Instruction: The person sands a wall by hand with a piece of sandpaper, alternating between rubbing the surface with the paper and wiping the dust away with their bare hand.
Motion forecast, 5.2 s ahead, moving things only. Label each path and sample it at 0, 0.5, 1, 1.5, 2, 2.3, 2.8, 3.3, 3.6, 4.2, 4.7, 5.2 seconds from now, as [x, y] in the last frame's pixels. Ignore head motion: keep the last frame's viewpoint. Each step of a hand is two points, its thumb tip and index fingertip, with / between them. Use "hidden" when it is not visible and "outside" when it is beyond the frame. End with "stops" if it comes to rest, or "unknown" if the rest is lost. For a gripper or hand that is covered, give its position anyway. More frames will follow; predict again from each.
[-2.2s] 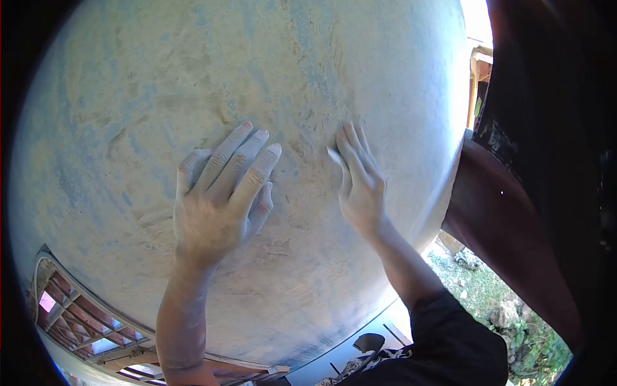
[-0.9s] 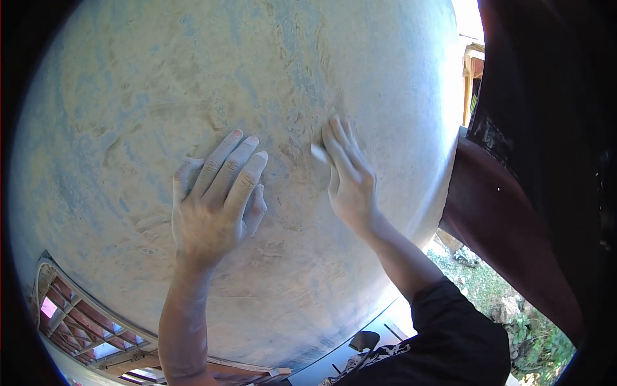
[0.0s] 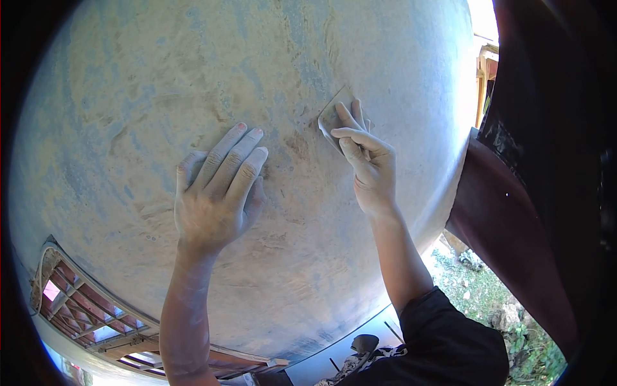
small piece of sandpaper: [337, 116] [341, 115] [356, 111] [394, 98] [374, 118] [374, 89] [375, 109] [370, 122] [374, 95] [354, 146] [347, 167] [382, 146]
right hand: [339, 137]/[328, 133] [346, 136]/[335, 129] [324, 116]/[345, 79] [371, 96]/[381, 73] [360, 127]/[362, 104] [361, 96]/[363, 76] [356, 122]/[357, 98] [357, 138]/[358, 114] [354, 109]/[355, 86] [339, 161]/[337, 138] [326, 194]/[318, 171] [362, 144]/[372, 116]

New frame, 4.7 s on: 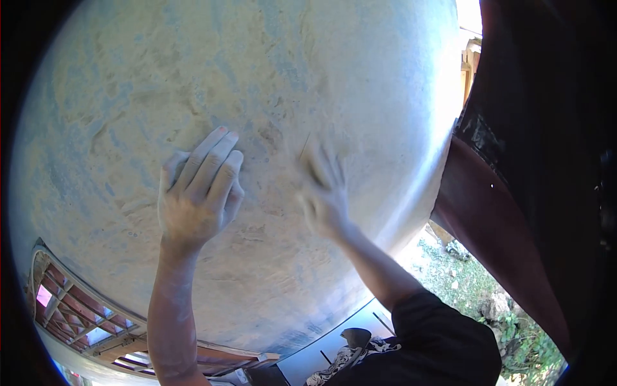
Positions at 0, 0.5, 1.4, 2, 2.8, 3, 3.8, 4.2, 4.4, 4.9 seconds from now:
small piece of sandpaper: [320, 159] [356, 138] [366, 204] [350, 205] [303, 268] [350, 251] [336, 258] [316, 264] [348, 253] [349, 250]
left hand: [225, 172]/[238, 159] [230, 167]/[241, 155] [207, 254]/[209, 244] [210, 257]/[214, 249] [241, 258]/[252, 242] [262, 262]/[276, 244] [268, 264]/[285, 250] [267, 274]/[286, 259] [275, 274]/[293, 259] [290, 271]/[303, 255]
right hand: [300, 187]/[292, 165] [336, 137]/[346, 108] [360, 196]/[374, 181] [342, 199]/[362, 181] [293, 272]/[301, 255] [345, 250]/[354, 240] [330, 263]/[337, 251] [310, 269]/[317, 254] [335, 256]/[343, 244] [339, 256]/[347, 244]

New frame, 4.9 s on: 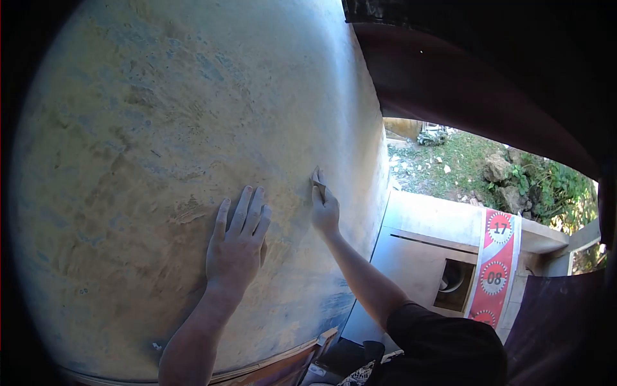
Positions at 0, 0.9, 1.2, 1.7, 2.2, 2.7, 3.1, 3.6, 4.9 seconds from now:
small piece of sandpaper: [317, 180] [311, 183] [295, 221] [300, 197] [309, 204] [327, 219] [341, 223] [337, 217] [303, 232]
left hand: [262, 234]/[263, 209] [265, 233]/[265, 209] [267, 234]/[266, 208] [267, 233]/[266, 211] [267, 234]/[266, 213] [272, 244]/[274, 223] [274, 246]/[276, 225] [272, 241]/[275, 221] [244, 217]/[242, 192]
right hand: [311, 192]/[311, 176] [307, 190]/[307, 173] [293, 231]/[290, 214] [284, 206]/[297, 181] [296, 211]/[305, 189] [318, 220]/[330, 205] [319, 229]/[328, 216] [326, 219]/[326, 211] [297, 246]/[302, 225]

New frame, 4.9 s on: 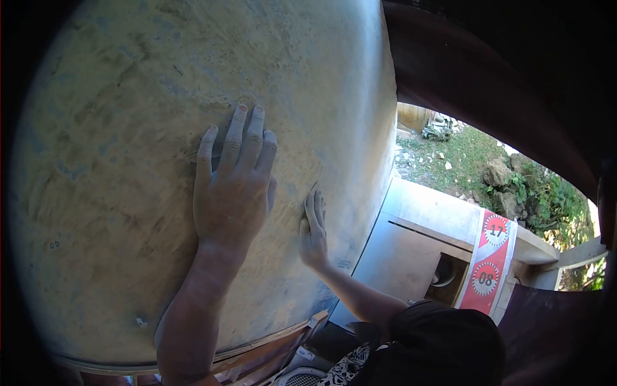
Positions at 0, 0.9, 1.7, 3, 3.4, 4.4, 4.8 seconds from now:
small piece of sandpaper: [315, 201] [317, 205] [307, 212] [307, 204] [303, 212] [304, 211] [314, 201]
right hand: [307, 215]/[315, 193] [311, 213]/[314, 198] [299, 225]/[302, 208] [300, 215]/[295, 196] [295, 227]/[289, 211] [299, 222]/[296, 201] [304, 213]/[303, 196]

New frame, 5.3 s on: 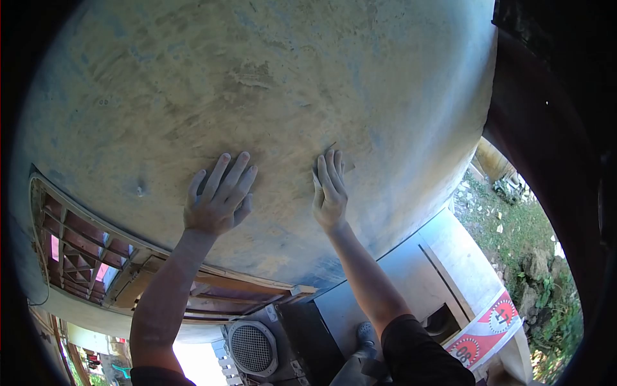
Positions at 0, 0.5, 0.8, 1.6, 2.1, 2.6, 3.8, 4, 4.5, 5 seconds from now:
small piece of sandpaper: [335, 161] [332, 167] [351, 184] [330, 159] [339, 146] [327, 142] [410, 105] [399, 83] [418, 85] [433, 94]
left hand: [246, 192]/[253, 167] [246, 192]/[253, 168] [247, 193]/[252, 170] [247, 196]/[251, 173] [246, 194]/[248, 171] [238, 195]/[240, 178] [257, 145]/[234, 121] [300, 108]/[278, 78] [381, 57]/[396, 31] [398, 42]/[411, 31]
right hand: [314, 176]/[316, 158] [317, 181]/[319, 165] [342, 189]/[349, 172] [308, 169]/[315, 144] [323, 151]/[335, 126] [307, 146]/[332, 122] [383, 107]/[399, 84] [383, 88]/[400, 65] [404, 94]/[416, 71] [417, 95]/[426, 77]

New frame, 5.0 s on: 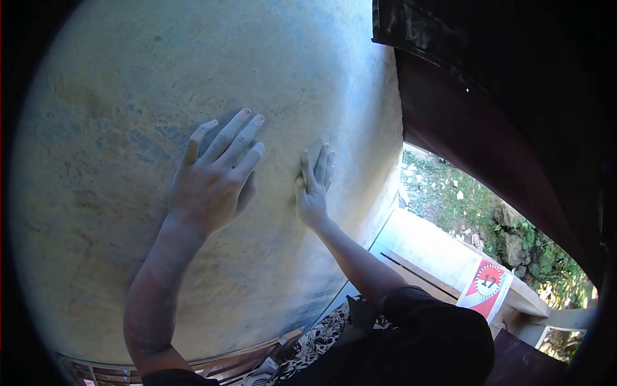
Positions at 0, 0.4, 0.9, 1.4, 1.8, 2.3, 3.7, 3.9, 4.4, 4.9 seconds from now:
small piece of sandpaper: [319, 168] [322, 172] [336, 170] [316, 165] [353, 176] [350, 177] [327, 192] [321, 193] [347, 192] [342, 190]
left hand: [245, 174]/[256, 148] [242, 184]/[252, 160] [252, 192]/[258, 173] [260, 203]/[266, 183] [258, 210]/[265, 188] [258, 211]/[265, 191] [264, 227]/[271, 205] [265, 225]/[271, 204] stops
right hand: [302, 177]/[307, 151] [305, 185]/[304, 161] [322, 180]/[326, 156] [292, 176]/[303, 149] [340, 176]/[350, 156] [342, 177]/[349, 161] [320, 202]/[324, 184] [312, 198]/[317, 178] [337, 189]/[346, 173] [318, 196]/[324, 175]

